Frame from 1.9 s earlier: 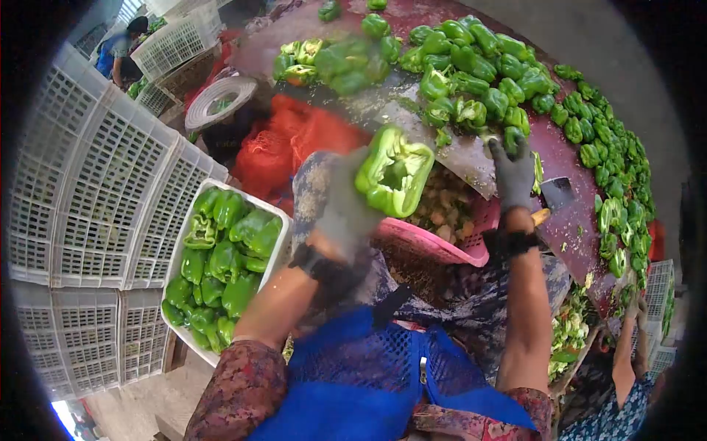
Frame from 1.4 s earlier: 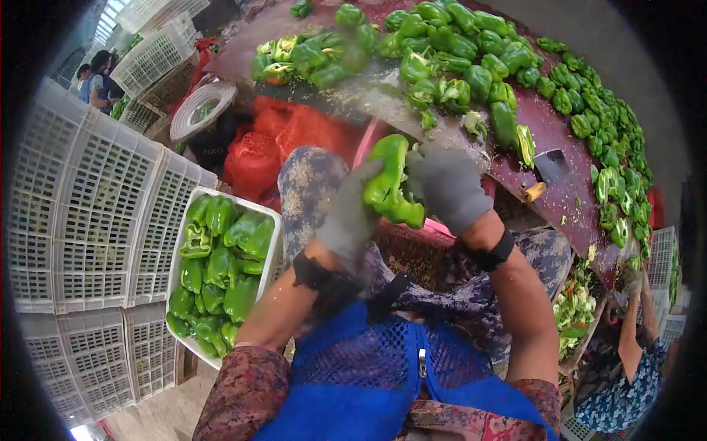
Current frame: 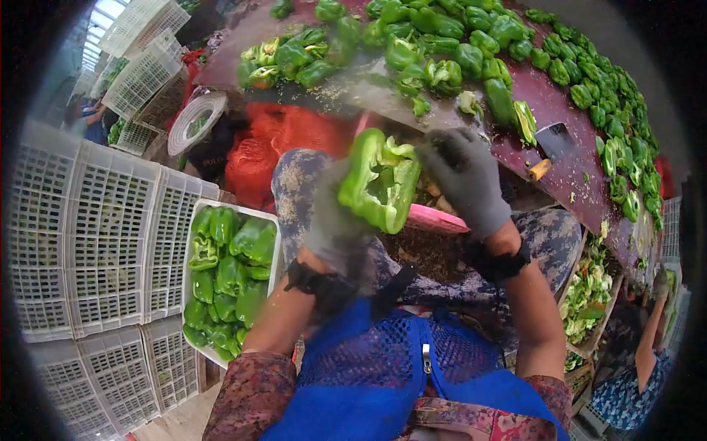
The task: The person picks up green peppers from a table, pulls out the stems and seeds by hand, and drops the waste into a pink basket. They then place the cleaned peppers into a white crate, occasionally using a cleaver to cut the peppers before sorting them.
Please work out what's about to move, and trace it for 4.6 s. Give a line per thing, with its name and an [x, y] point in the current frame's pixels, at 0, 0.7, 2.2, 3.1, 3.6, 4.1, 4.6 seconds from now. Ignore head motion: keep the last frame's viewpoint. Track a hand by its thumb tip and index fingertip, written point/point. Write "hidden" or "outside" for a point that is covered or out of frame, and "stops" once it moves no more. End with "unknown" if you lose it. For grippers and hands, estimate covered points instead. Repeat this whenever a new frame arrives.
large hollow green pepper half: [380, 180] [373, 184] [389, 184] [193, 317] [187, 316] hidden hidden
left hand: [364, 172]/[384, 158] [368, 178]/[371, 157] [359, 159]/[389, 157] [203, 319]/[182, 313] [223, 301]/[207, 290] [220, 291]/[205, 282] [216, 279]/[196, 275]
right hand: [426, 155]/[434, 134] [435, 148]/[442, 124] [431, 150]/[426, 147] [452, 177]/[448, 166] [424, 180]/[423, 173] [414, 187]/[412, 176] [444, 127]/[450, 114]

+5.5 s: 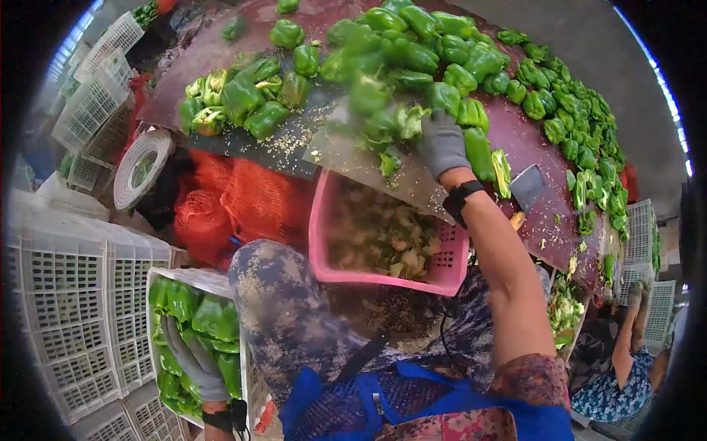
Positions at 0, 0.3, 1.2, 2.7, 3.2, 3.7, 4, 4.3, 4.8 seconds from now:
small cut green pepper: [414, 121] [443, 151] [397, 257] [389, 241] [370, 230] [405, 280] [407, 291] [403, 291] [388, 233]
left hand: [189, 336]/[169, 317] [194, 324]/[171, 293] [404, 231]/[381, 211] [363, 230]/[366, 223] [373, 225]/[354, 210] [414, 256]/[410, 239] [421, 275]/[420, 257] [413, 269]/[415, 266] [401, 246]/[390, 226]
right hand: [424, 140]/[426, 119] [447, 164]/[456, 147] [413, 288]/[406, 253] [428, 222]/[418, 213] [450, 220]/[433, 208] [423, 241]/[406, 227] [419, 245]/[402, 237] [415, 240]/[397, 240] [433, 216]/[429, 215]

